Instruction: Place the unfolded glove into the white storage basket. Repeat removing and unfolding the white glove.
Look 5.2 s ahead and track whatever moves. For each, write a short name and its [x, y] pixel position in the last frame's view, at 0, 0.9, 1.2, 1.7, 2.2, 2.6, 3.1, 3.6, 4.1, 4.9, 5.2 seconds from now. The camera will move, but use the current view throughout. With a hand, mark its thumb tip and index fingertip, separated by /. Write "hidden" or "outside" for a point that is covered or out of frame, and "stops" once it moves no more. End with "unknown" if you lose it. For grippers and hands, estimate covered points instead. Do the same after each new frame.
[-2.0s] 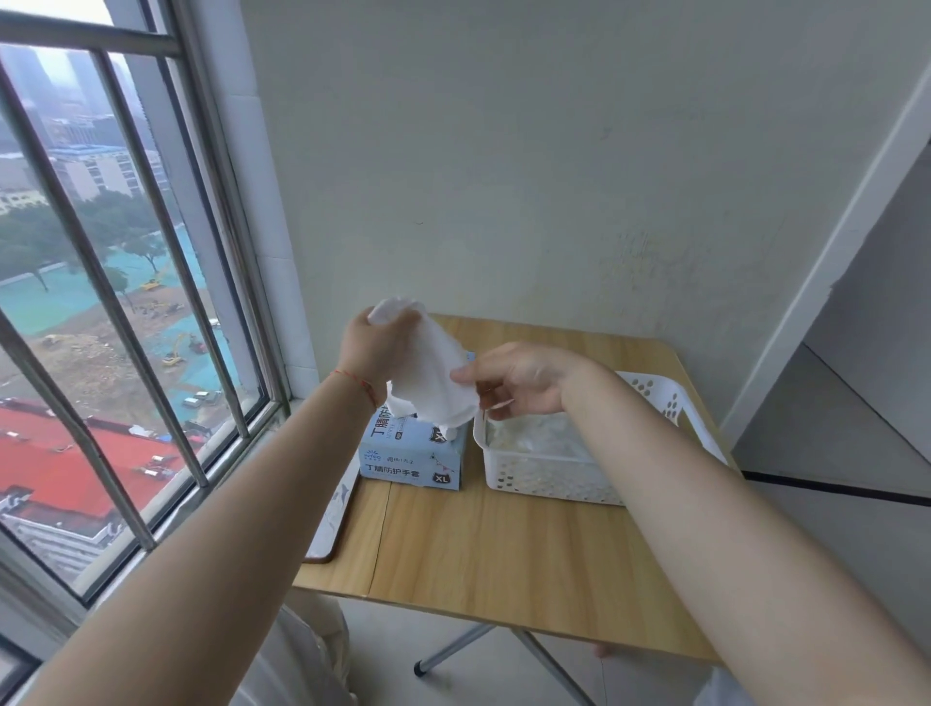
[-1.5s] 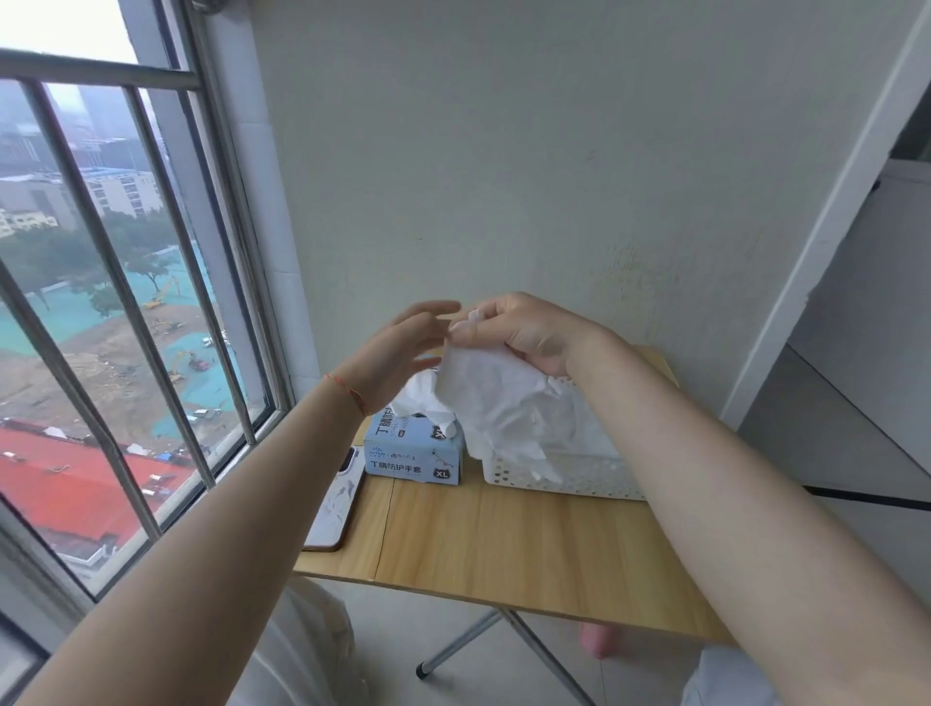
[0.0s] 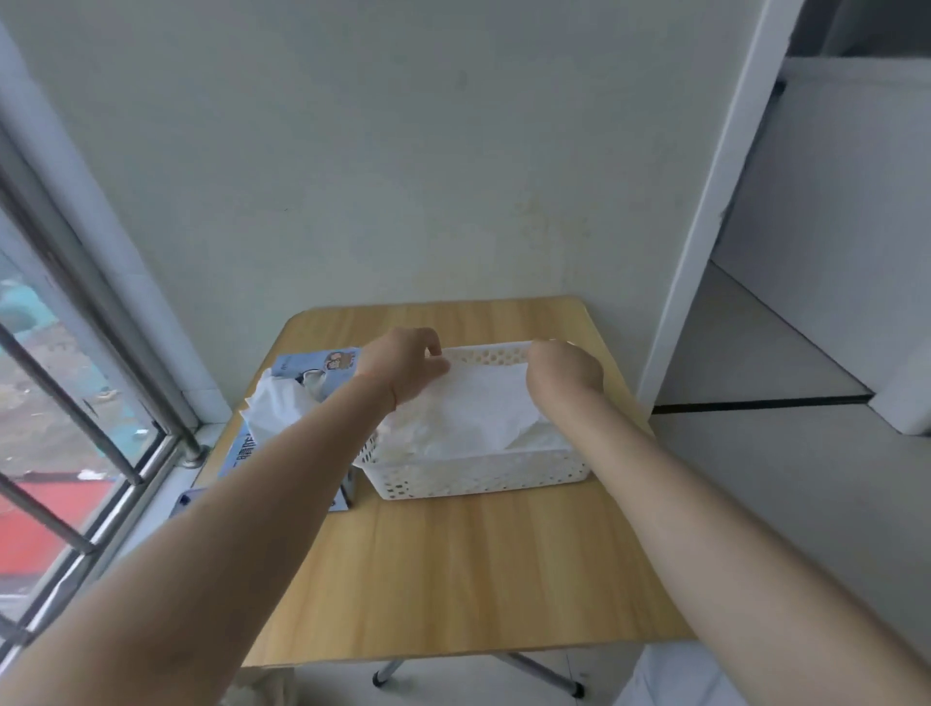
white disposable glove: [468, 410] [315, 470] [315, 470] [315, 470] [315, 470] [315, 470] [315, 470] [315, 470] [315, 470] hidden hidden
white disposable glove: [279, 405] [279, 405] [291, 415] [282, 399] [296, 372] [248, 388] [267, 436] [279, 438] [301, 420] [465, 406] [493, 408]
left hand: [440, 358]/[436, 354] [369, 364]/[380, 359] [269, 388]/[288, 372] [273, 417]/[270, 404] [279, 359]/[285, 359] [236, 348]/[234, 360] [240, 351]/[278, 347] [277, 370]/[281, 387] [264, 415]/[287, 411] [437, 350]/[419, 339] [484, 428]/[477, 385]
right hand: [559, 372]/[547, 364] [460, 348]/[451, 335] [302, 402]/[317, 401] [298, 367]/[313, 382] [307, 290]/[304, 327] [303, 387]/[312, 379] [256, 343]/[267, 352] [301, 352]/[305, 345] [324, 310]/[336, 324] [545, 362]/[554, 343] [552, 386]/[550, 332]

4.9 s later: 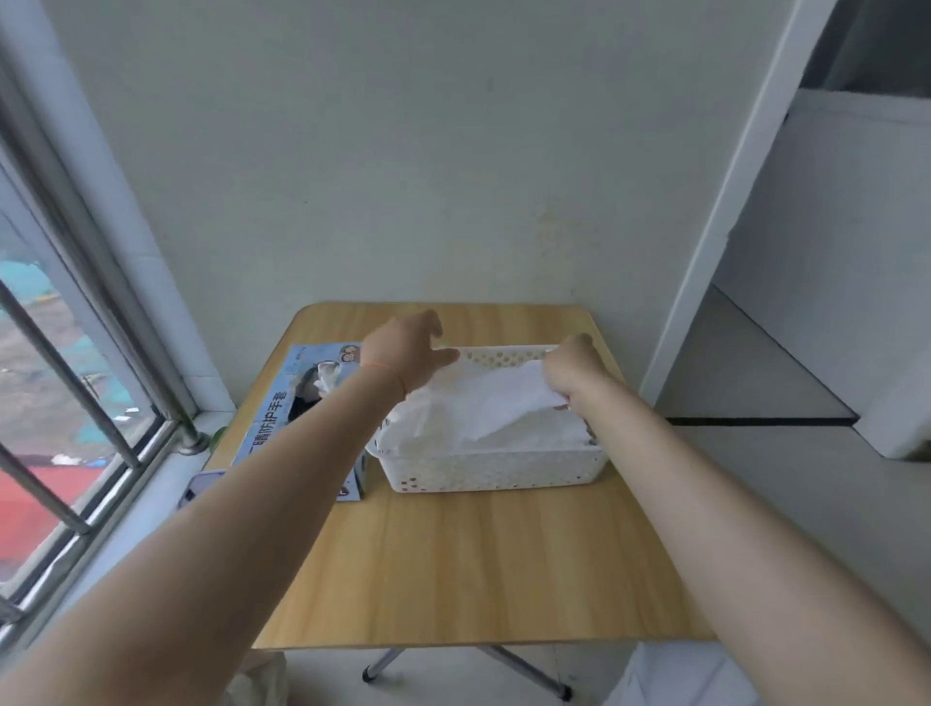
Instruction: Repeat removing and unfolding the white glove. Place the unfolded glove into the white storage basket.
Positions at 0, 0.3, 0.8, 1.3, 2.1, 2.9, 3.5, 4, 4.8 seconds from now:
white disposable glove: [480, 405] [506, 408] [454, 415] stops
white disposable glove: [329, 378] [329, 378] [329, 378] [310, 384] [303, 379] [296, 387] [296, 383] [295, 366] [305, 306]
left hand: [454, 348]/[436, 338] [496, 427]/[489, 386] [436, 356]/[438, 348] [334, 437]/[295, 359] [333, 428]/[289, 350] [342, 442]/[288, 350] [342, 441]/[278, 345] [319, 395]/[289, 343] [291, 260]/[294, 263]
right hand: [558, 367]/[566, 348] [562, 390]/[563, 337] [501, 357]/[497, 344] [318, 368]/[334, 368] [308, 344]/[336, 342] [315, 361]/[324, 365] [323, 340]/[317, 350] [320, 307]/[323, 323] [349, 333]/[350, 317]

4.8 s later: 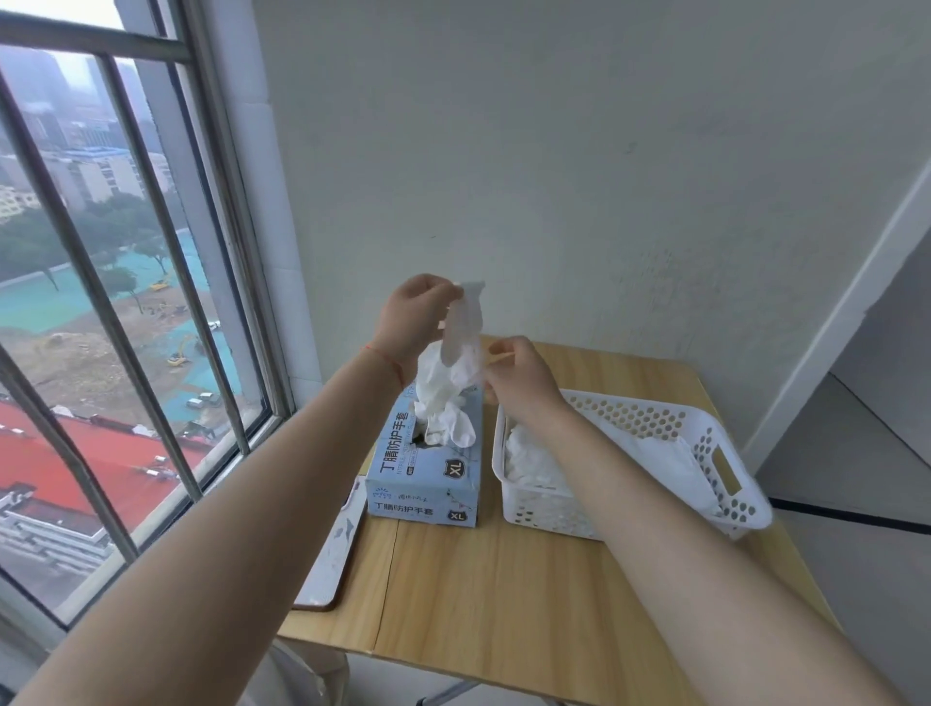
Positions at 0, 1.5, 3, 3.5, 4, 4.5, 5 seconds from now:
white disposable glove: [458, 338] [471, 423] [622, 464] [561, 463] stops
white disposable glove: hidden [433, 391] [433, 391] [433, 391] [441, 407] [446, 392] [457, 364]
left hand: [452, 294]/[455, 298] [462, 428]/[453, 446] [570, 484]/[587, 432] [588, 469]/[581, 424] [465, 468]/[427, 375] [456, 477]/[426, 373] [452, 384]/[435, 394]
right hand: [485, 366]/[486, 351] [508, 318]/[525, 323] [687, 454]/[667, 414] [683, 438]/[671, 404] [457, 399]/[474, 410] [447, 352]/[461, 365] [471, 303]/[481, 328]

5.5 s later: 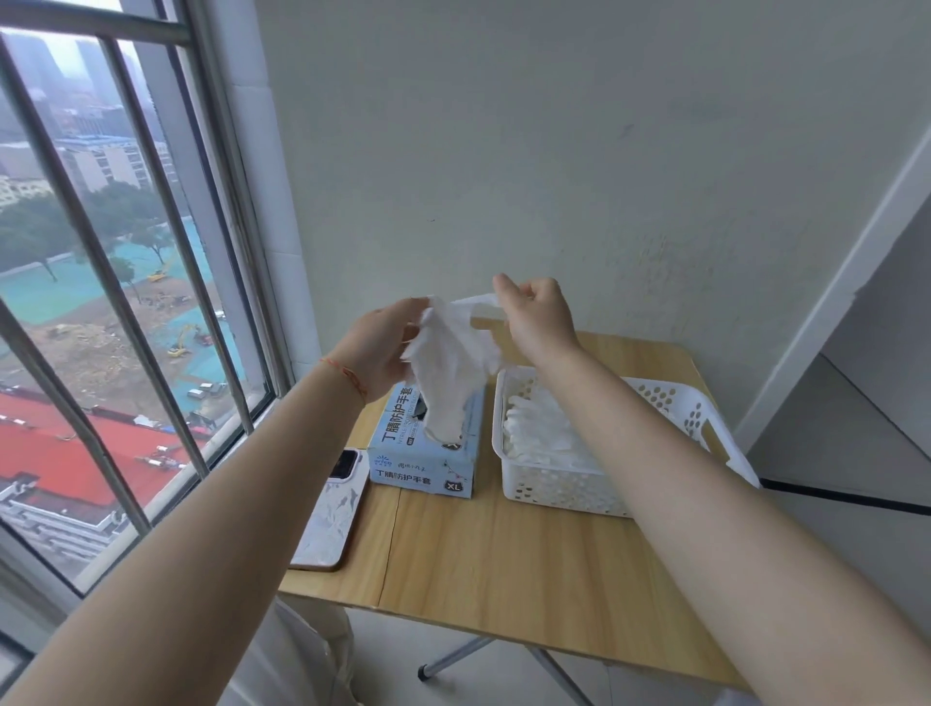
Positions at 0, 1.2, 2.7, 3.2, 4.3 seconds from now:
white disposable glove: [448, 361] [487, 397] [633, 425] [725, 441] [566, 424]
left hand: [430, 306]/[433, 323] [465, 341]/[485, 336] [553, 375]/[538, 385] [626, 451]/[615, 406] [462, 442]/[423, 360]
right hand: [499, 276]/[511, 301] [481, 284]/[492, 310] [662, 396]/[659, 412] [688, 421]/[682, 384] [440, 380]/[450, 384]

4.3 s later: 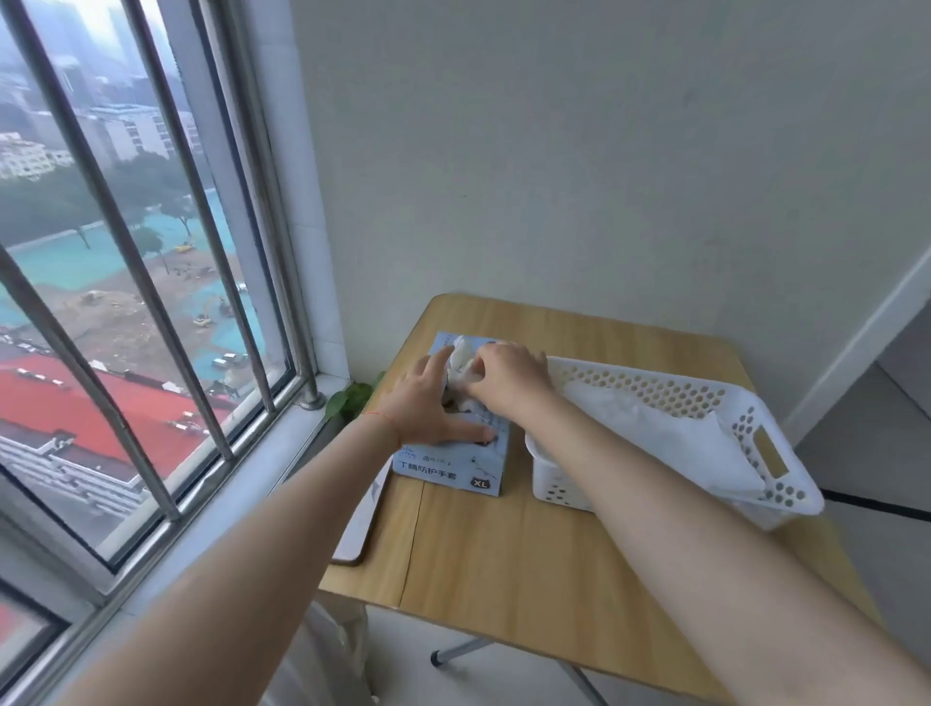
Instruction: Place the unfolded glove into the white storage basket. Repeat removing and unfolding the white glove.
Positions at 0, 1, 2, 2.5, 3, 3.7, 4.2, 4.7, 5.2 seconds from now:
white disposable glove: [461, 367] [472, 363] [453, 377] [447, 364] [439, 348] [501, 367] [496, 355] [544, 389] [501, 405]
left hand: [492, 437]/[451, 346] [496, 438]/[434, 337] [433, 353]/[444, 346] [431, 339]/[450, 347] [408, 309]/[433, 308] [512, 340]/[494, 331] [427, 340]/[445, 326] [524, 341]/[520, 340] [469, 363]/[466, 371]
right hand: [470, 369]/[480, 374] [500, 308]/[501, 319] [466, 369]/[468, 330] [457, 359]/[458, 355] [488, 336]/[478, 331] [495, 290]/[503, 319] [528, 316]/[528, 320] [565, 263]/[571, 280] [573, 356]/[555, 353]

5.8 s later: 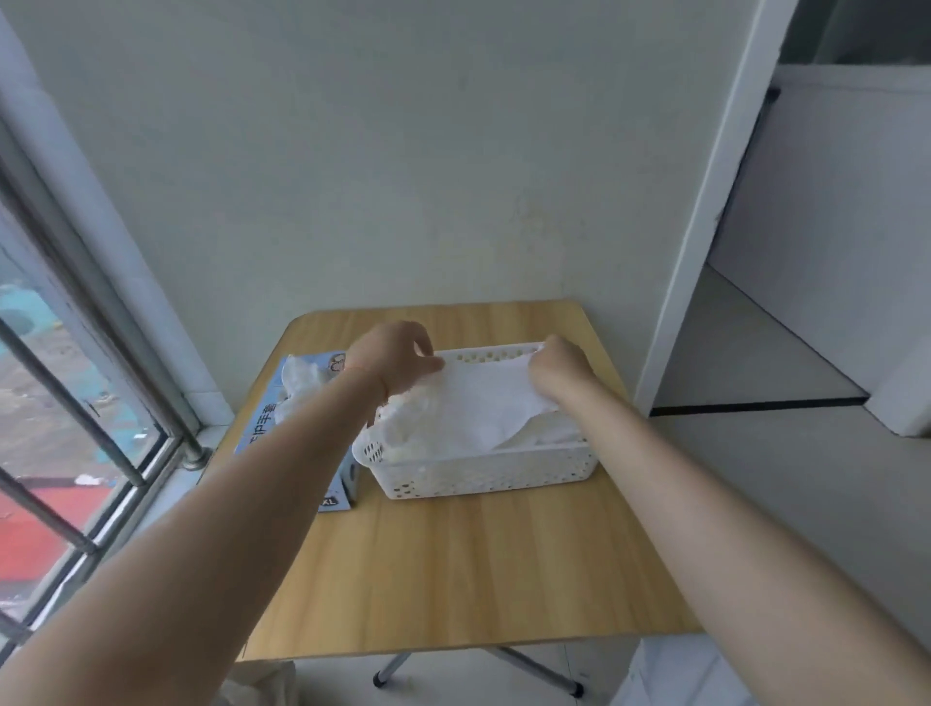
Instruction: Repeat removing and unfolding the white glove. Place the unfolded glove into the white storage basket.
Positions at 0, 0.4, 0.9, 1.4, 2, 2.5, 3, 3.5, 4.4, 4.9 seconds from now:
white disposable glove: [468, 406] [512, 413] [487, 411] stops
white disposable glove: [301, 381] [301, 381] [301, 381] [301, 381] [291, 396] [289, 391] [296, 365] [293, 341] [326, 398] [285, 377]
left hand: [436, 361]/[427, 358] [499, 438]/[493, 388] [407, 379]/[427, 376] [480, 438]/[456, 409] [315, 451]/[282, 367] [311, 461]/[267, 373] [301, 395]/[259, 359] [245, 343]/[269, 323] [315, 375]/[300, 329] [241, 312]/[288, 323]
right hand: [547, 359]/[547, 350] [555, 374]/[544, 348] [554, 382]/[539, 357] [539, 375]/[527, 344] [317, 385]/[317, 397] [290, 351]/[292, 361] [313, 317]/[309, 328] [326, 301]/[328, 327] [334, 346]/[334, 342] [276, 274]/[273, 331]

